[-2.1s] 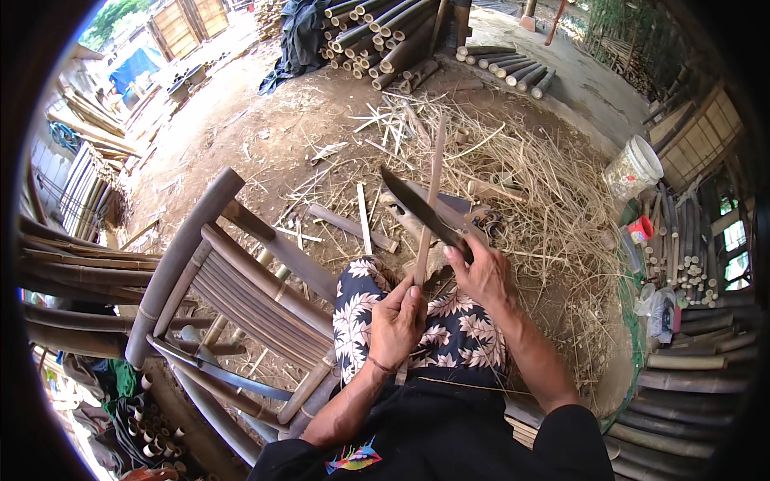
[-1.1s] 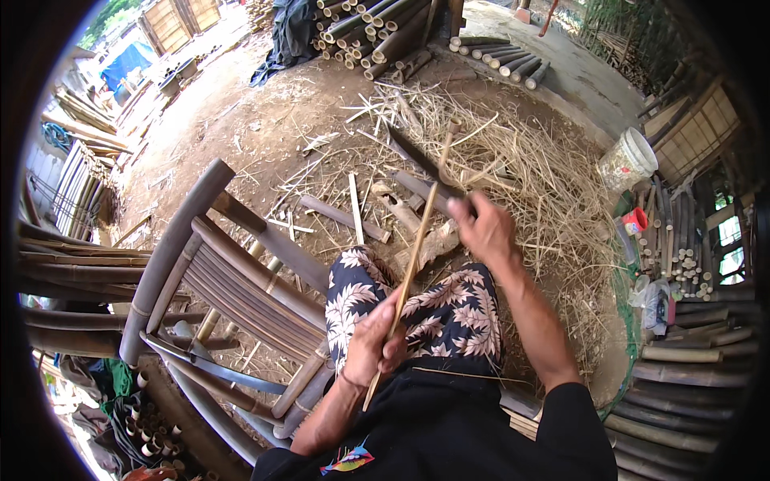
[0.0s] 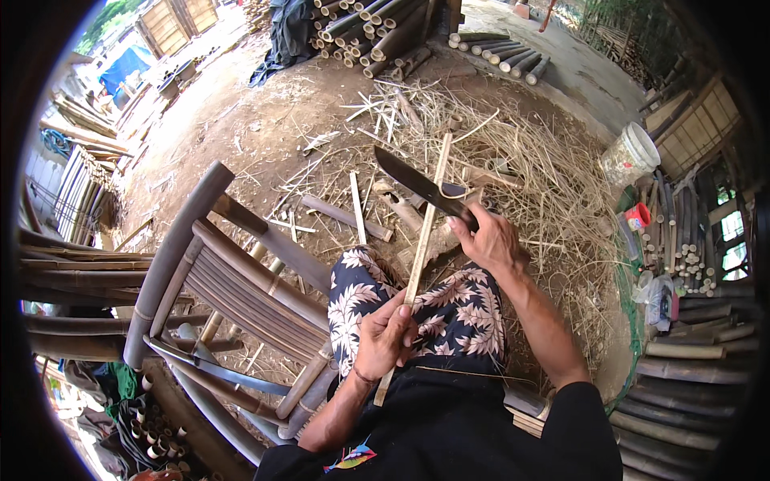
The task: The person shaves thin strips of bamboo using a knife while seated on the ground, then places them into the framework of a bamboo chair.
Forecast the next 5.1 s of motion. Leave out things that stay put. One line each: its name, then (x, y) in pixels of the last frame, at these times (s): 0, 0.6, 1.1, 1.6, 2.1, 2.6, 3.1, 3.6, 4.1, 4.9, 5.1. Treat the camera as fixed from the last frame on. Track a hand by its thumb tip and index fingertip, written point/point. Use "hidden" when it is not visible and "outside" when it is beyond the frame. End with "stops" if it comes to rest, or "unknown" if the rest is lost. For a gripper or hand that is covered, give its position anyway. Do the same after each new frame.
large knife with wooden handle: (436, 196) (429, 219) (414, 226) (440, 191) (480, 173) (439, 194) (393, 270) (520, 143) (407, 236) (472, 195) (474, 234)
thin bamboo strip: (417, 265) (384, 316) (392, 259) (406, 278) (396, 274) (417, 272) (396, 249) (413, 305) (402, 266) (306, 320) (158, 331)
left hand: (404, 304)/(415, 288) (395, 264)/(403, 251) (386, 287)/(396, 283) (393, 327)/(397, 308) (385, 315)/(392, 302) (407, 310)/(413, 294) (378, 274)/(396, 256) (383, 344)/(404, 328) (397, 291)/(408, 277) (293, 325)/(294, 302) (151, 342)/(163, 314)
right hand: (450, 220)/(468, 224) (416, 233)/(416, 248) (427, 252)/(446, 250) (455, 212)/(471, 213) (493, 197)/(498, 214) (460, 220)/(474, 230) (414, 284)/(437, 274) (517, 164)/(516, 194) (424, 257)/(448, 252) (478, 197)/(480, 225) (474, 236)/(478, 261)

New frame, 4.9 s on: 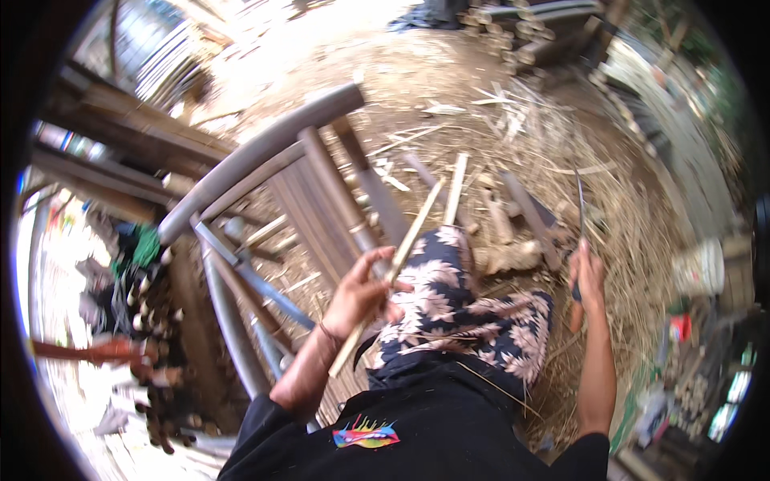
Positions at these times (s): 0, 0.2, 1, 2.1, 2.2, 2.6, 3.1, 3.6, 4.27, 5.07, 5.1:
large knife with wooden handle: (581, 234) (562, 269) (536, 279) (556, 293) (552, 294) (552, 292) (540, 277) (611, 287) (586, 302) (583, 213) (583, 216)
thin bamboo strip: (391, 274) (228, 217) (263, 254) (291, 258) (303, 247) (309, 250) (309, 250) hidden hidden hidden hidden
thin bamboo strip: (456, 189) (456, 189) (456, 189) (456, 189) (456, 189) (456, 189) (456, 189) (456, 189) (443, 202) (573, 196) (573, 200)
left hand: (382, 275)/(389, 252) (215, 226)/(244, 203) (266, 246)/(280, 260) (282, 239)/(254, 221) (297, 224)/(267, 214) (291, 270)/(300, 275) (348, 302)/(343, 299) (460, 204)/(457, 210) (442, 220)/(436, 213) (595, 167)/(594, 159) (595, 174)/(594, 166)
right hand: (586, 240)/(575, 264) (562, 271)/(553, 295) (538, 291)/(537, 315) (552, 295)/(547, 308) (550, 298)/(544, 311) (544, 292)/(542, 295) (538, 286)/(531, 265) (611, 289)/(607, 285) (586, 311)/(583, 310) (566, 224)/(573, 217) (568, 228)/(575, 221)

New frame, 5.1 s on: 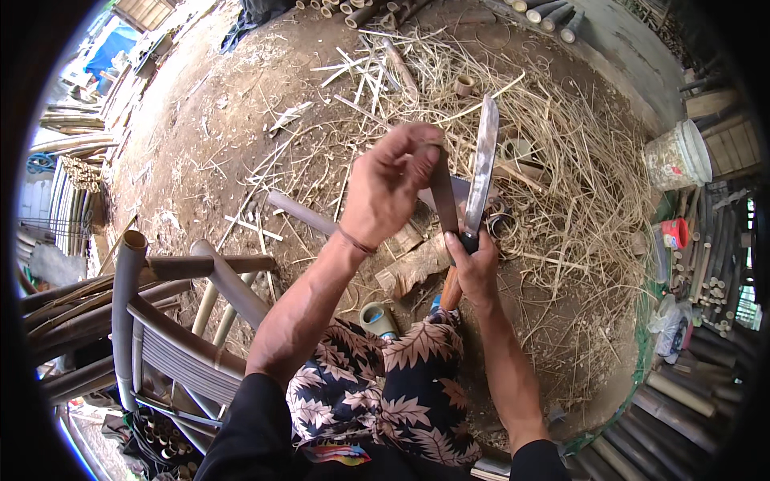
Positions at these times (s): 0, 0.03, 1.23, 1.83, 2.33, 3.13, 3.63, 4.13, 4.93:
large knife with wooden handle: (475, 202) (478, 206) (468, 261) (471, 256) (465, 248) (478, 287) (442, 263) (434, 253) (489, 272)
thin bamboo strip: (443, 192) (447, 199) (458, 263) (471, 208) (464, 219) (387, 212) (425, 215) (427, 205) (386, 307)
left hand: (440, 157)/(440, 132) (446, 168)/(446, 144) (460, 266)/(461, 257) (489, 186)/(476, 186) (482, 206)/(474, 205) (277, 169)/(306, 170) (368, 227)/(384, 243) (387, 245)/(395, 248) (371, 324)/(370, 318)
right hand: (451, 237)/(463, 213) (456, 240)/(469, 217) (478, 313)/(479, 297) (470, 281)/(472, 292) (463, 263)/(465, 275) (466, 304)/(466, 307) (447, 282)/(452, 280) (441, 274)/(444, 273) (498, 301)/(508, 291)

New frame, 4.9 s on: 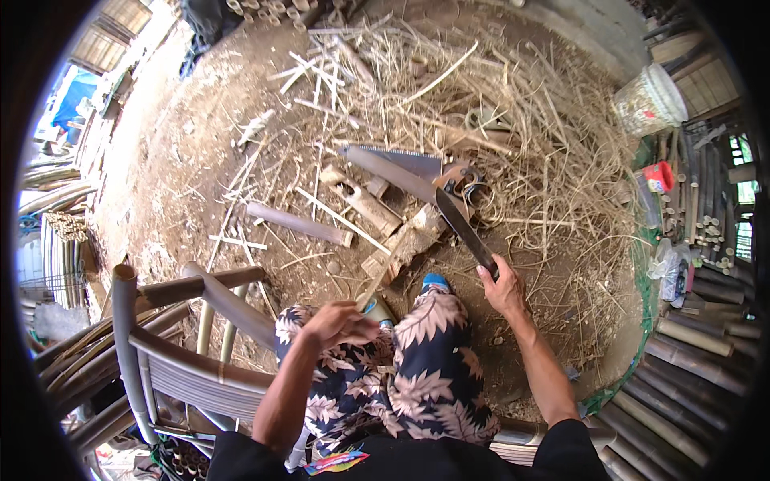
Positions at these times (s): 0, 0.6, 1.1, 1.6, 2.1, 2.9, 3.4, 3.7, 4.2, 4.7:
large knife with wooden handle: (469, 238) (416, 221) (354, 332) (491, 224) (347, 371) (343, 397) (463, 238) (538, 254) (366, 378) (419, 307)
thin bamboo strip: (371, 289) (348, 379) (330, 358) (375, 406) (345, 381) (327, 364) (377, 426) (377, 411) (349, 355) (375, 401)
left hand: (359, 308)/(359, 303) (331, 440)/(347, 436) (332, 417)/(349, 409) (352, 459)/(365, 452) (343, 439)/(366, 440) (332, 420)/(354, 408) (354, 474)/(375, 456) (345, 470)/(363, 452) (352, 413)/(357, 393) (350, 458)/(359, 444)
right hand: (482, 266)/(491, 254) (446, 267)/(476, 262) (394, 370)/(431, 348) (500, 274)/(519, 277) (380, 402)/(413, 368) (375, 429)/(407, 403) (488, 315)/(502, 291) (514, 286)/(507, 287) (388, 408)/(423, 384) (447, 365)/(470, 337)

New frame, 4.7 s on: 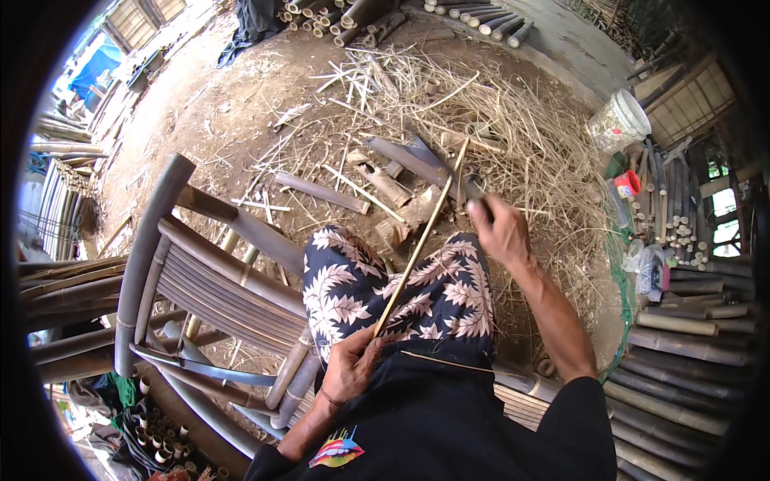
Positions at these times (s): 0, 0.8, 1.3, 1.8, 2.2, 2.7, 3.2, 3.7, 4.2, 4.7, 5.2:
large knife with wooden handle: (451, 176) (444, 199) (384, 257) (494, 137) (420, 182) (378, 238) (437, 147) (376, 239) (496, 128) (454, 189) (418, 188)
thin bamboo strip: (411, 265) (370, 335) (376, 238) (389, 284) (393, 257) (385, 230) (389, 282) (382, 231) (349, 319) (191, 333) (215, 328)
left hand: (379, 340)/(388, 328) (395, 290)/(402, 264) (373, 281)/(380, 275) (371, 330)/(380, 315) (382, 287)/(391, 269) (365, 253)/(384, 234) (374, 320)/(388, 291) (372, 258)/(386, 242) (322, 358)/(340, 343) (209, 347)/(226, 346) (234, 340)/(250, 344)
right hand: (472, 209)/(482, 214) (429, 202)/(424, 210) (411, 267)/(435, 260) (495, 169)/(500, 189) (438, 216)/(453, 221) (407, 257)/(427, 246) (466, 167)/(472, 173) (400, 262)/(422, 248) (494, 112)/(493, 140) (451, 177)/(458, 200) (412, 178)/(421, 201)

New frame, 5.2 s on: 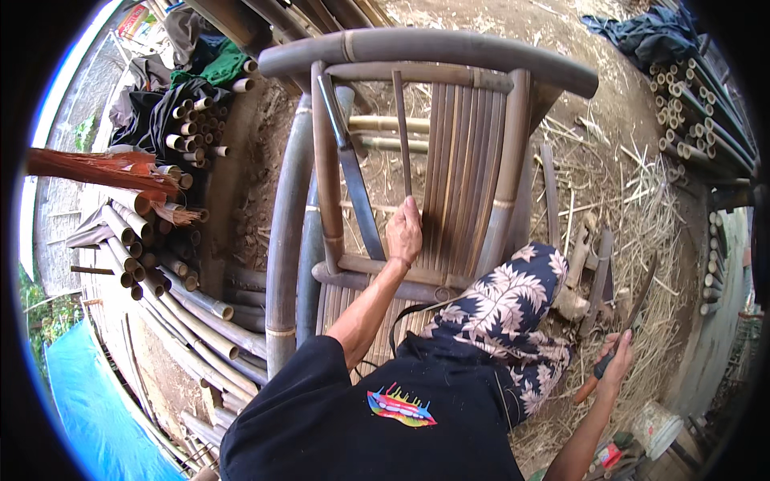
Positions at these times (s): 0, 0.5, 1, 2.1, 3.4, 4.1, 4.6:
large knife with wooden handle: (623, 337) (626, 325) (613, 349) (604, 379) (572, 331) (576, 301) (577, 296)
thin bamboo strip: (404, 162) (393, 175) (390, 172) (414, 167) hidden hidden hidden
thin split bamboo strip: (566, 238) (566, 238) (566, 238) (566, 238) (582, 239) (560, 294) (563, 290)
left hand: (410, 198)/(410, 213) (385, 113)/(365, 82) (390, 110)/(372, 91) (424, 228)/(410, 239) (591, 268)/(588, 266) (585, 305)/(587, 302) (585, 304)/(588, 302)
right hand: (631, 332)/(612, 340) (632, 328)/(611, 335) (621, 352)/(601, 357) (614, 380)/(596, 378) (561, 344)/(562, 342) (571, 315)/(569, 319) (571, 316)/(569, 317)

